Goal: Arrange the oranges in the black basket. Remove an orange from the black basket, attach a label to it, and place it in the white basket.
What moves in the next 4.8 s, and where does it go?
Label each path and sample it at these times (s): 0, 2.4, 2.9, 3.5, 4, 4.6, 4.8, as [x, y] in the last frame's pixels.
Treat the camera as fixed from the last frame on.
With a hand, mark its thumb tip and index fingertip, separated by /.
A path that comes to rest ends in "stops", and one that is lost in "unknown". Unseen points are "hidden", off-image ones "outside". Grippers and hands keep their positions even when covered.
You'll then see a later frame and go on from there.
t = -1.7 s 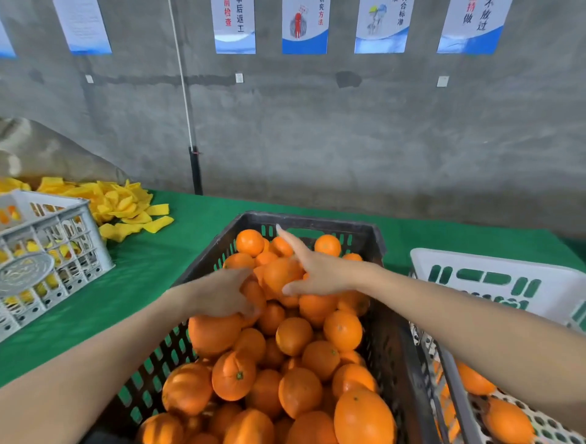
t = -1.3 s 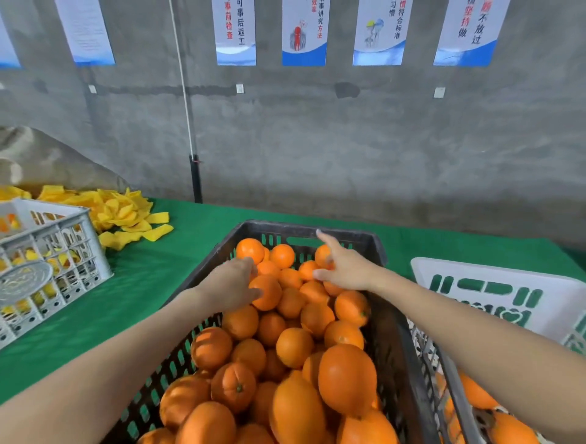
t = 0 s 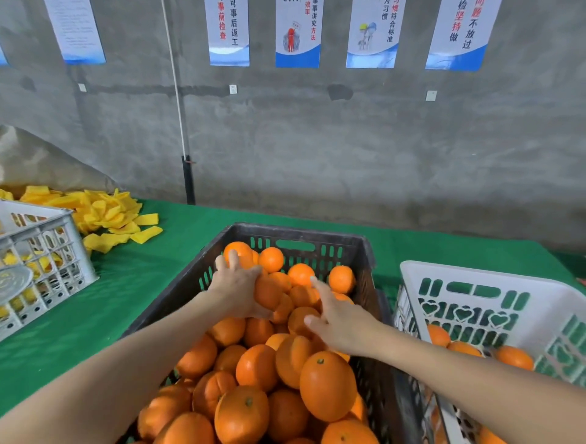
orange: hidden [308, 440] outside outside outside outside outside
left hand: [274, 320]/[263, 273] outside/[288, 398] outside outside outside outside outside
right hand: [301, 317]/[308, 275] outside/[344, 361] outside outside outside outside outside

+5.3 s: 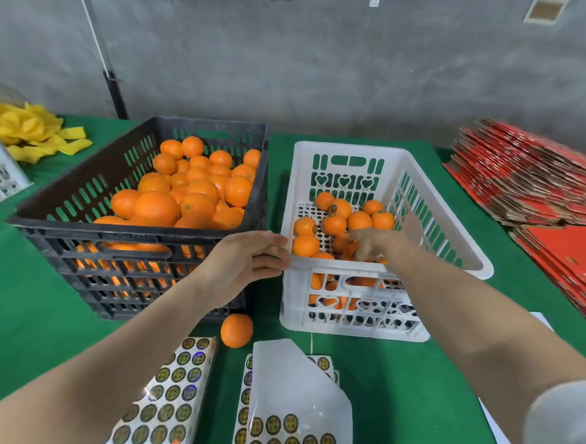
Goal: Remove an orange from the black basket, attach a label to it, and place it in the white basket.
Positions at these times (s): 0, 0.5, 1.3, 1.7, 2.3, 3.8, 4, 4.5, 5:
orange: [157, 209] [157, 209] [157, 209] [157, 209] [157, 209] [230, 185] [255, 208] [266, 221] [302, 225]
partly used sticker sheet: [295, 398] [297, 410] [258, 336] [258, 330] [256, 352] [285, 372] stops
round holographic sticker: hidden hidden hidden hidden hidden [253, 214] [258, 212] [279, 224] [312, 233]
left hand: [272, 234]/[289, 244] [280, 373]/[272, 332] [278, 317]/[296, 326] [270, 327]/[276, 330] [256, 331]/[265, 338] [218, 154]/[243, 161] [248, 179]/[270, 190] [261, 194]/[277, 200] [303, 204]/[318, 214]
right hand: [360, 255]/[355, 247] [293, 276]/[290, 283] [264, 337]/[275, 312] [284, 344]/[282, 332] [281, 333]/[272, 337] [261, 213]/[254, 220] [266, 209]/[261, 217] [281, 217]/[285, 226] [283, 243]/[284, 192]

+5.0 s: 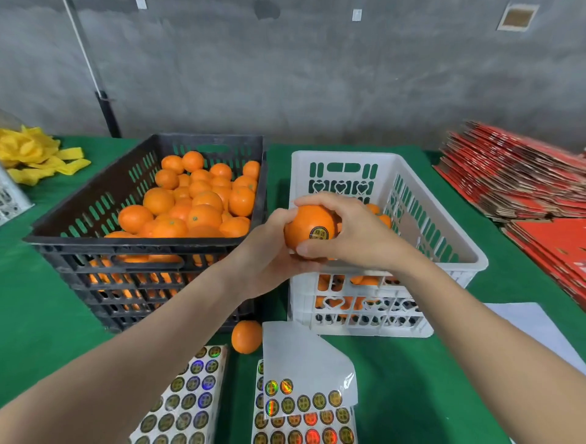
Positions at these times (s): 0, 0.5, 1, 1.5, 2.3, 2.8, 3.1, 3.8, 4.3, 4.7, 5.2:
orange: [309, 229] [375, 247] stops
orange: [204, 220] [204, 220] [204, 220] [204, 220] [204, 220] [208, 217] [203, 195] [260, 227] [270, 236] [292, 241] [351, 246]
partly used sticker sheet: [305, 371] [304, 369] [287, 344] [276, 345] [288, 391] stops
round holographic sticker: hidden hidden hidden hidden [268, 269] [251, 217] [267, 212] [265, 229] [271, 235] [298, 250] hidden
left hand: [309, 209]/[322, 218] [263, 364]/[256, 363] [278, 350]/[274, 360] [273, 340]/[283, 337] [265, 344]/[251, 343] [227, 237]/[217, 231] [197, 169]/[208, 180] [248, 175]/[273, 227] [263, 185]/[284, 239] [277, 191]/[298, 235] [263, 353]/[261, 358]
right hand: [293, 246]/[290, 199] [366, 249]/[363, 239] [296, 356]/[296, 359] [287, 364]/[286, 354] [278, 268]/[272, 266] [257, 218]/[252, 214] [273, 214]/[269, 212] [264, 220]/[263, 227] [269, 228]/[273, 227] [270, 266]/[272, 214] [359, 258]/[354, 236]

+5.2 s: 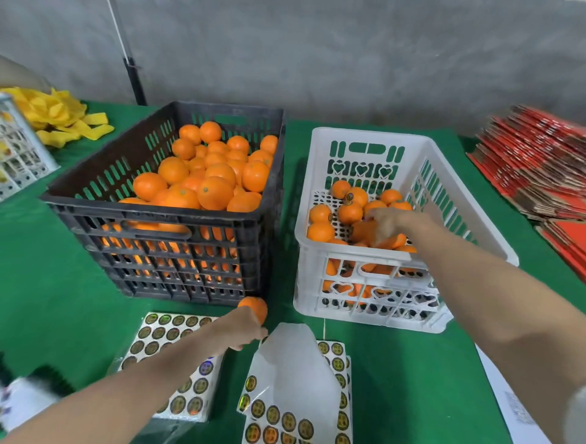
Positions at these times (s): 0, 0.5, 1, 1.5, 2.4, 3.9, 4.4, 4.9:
orange: [215, 193] [215, 193] [215, 193] [215, 193] [206, 180] [282, 199] [371, 203] [344, 234]
partly used sticker sheet: [291, 382] [293, 385] [288, 368] [278, 358] [297, 354] stops
round holographic sticker: hidden hidden hidden [279, 346] [289, 196] [297, 203] [350, 196] hidden
left hand: [265, 331]/[263, 334] [267, 369]/[251, 347] [260, 357]/[258, 358] [279, 334]/[280, 340] [228, 173]/[236, 159] [286, 207]/[302, 176] [293, 235]/[305, 240] [276, 347]/[258, 348]
right hand: [373, 245]/[370, 221] [289, 297]/[284, 299] [273, 360]/[270, 330] [284, 347]/[281, 340] [294, 215]/[290, 197] [295, 195]/[330, 143] [358, 202]/[365, 189] [350, 189]/[349, 176]

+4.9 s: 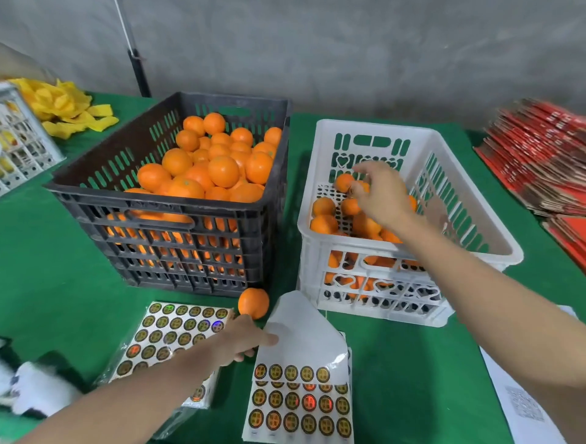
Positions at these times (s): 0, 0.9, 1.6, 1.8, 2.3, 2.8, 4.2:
orange: [224, 171] [224, 171] [224, 171] [224, 171] [224, 171] [229, 169] [278, 169]
partly used sticker sheet: [300, 342] [299, 314] [289, 299] [287, 299] [289, 335] [271, 334] [271, 334]
round holographic sticker: hidden hidden [269, 334] [272, 331] [279, 251] [274, 172] [287, 168]
left hand: [277, 338]/[259, 339] [272, 318]/[262, 328] [275, 303]/[277, 304] [272, 308]/[276, 305] [263, 322]/[269, 310] [246, 178]/[239, 171] [268, 159]/[293, 155]
right hand: [354, 181]/[353, 169] [270, 349]/[273, 335] [277, 332]/[276, 325] [280, 330]/[276, 326] [287, 255]/[281, 255] [282, 174]/[276, 171] [288, 164]/[287, 167]

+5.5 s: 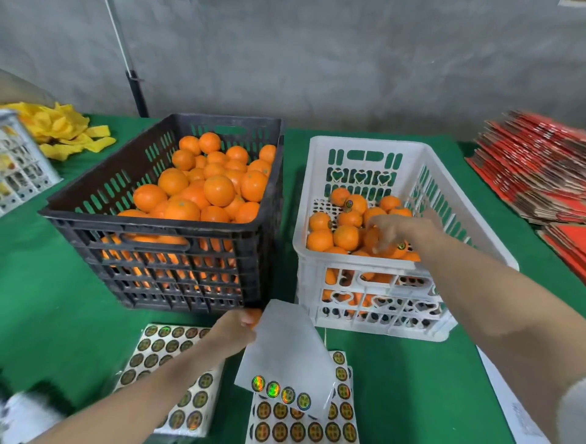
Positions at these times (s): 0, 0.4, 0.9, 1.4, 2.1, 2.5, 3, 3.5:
orange: [181, 211] [181, 211] [181, 211] [181, 211] [180, 209] [206, 181] [256, 192] [282, 200]
partly used sticker sheet: [287, 357] [291, 356] [265, 343] [269, 339] [279, 355] stops
round holographic sticker: hidden hidden [272, 355] [255, 298] [226, 197] [244, 191] [261, 193] [291, 194]
left hand: [251, 336]/[257, 330] [266, 356]/[254, 334] [263, 326]/[264, 327] [261, 333]/[267, 330] [195, 220]/[181, 207] [211, 175]/[205, 171] [248, 193]/[263, 172] [285, 201]/[287, 186]
right hand: [373, 250]/[368, 226] [301, 287]/[300, 294] [269, 340]/[272, 334] [275, 351]/[271, 357] [232, 196]/[229, 198] [250, 189]/[246, 193] [264, 187]/[264, 193] [286, 191]/[295, 171]

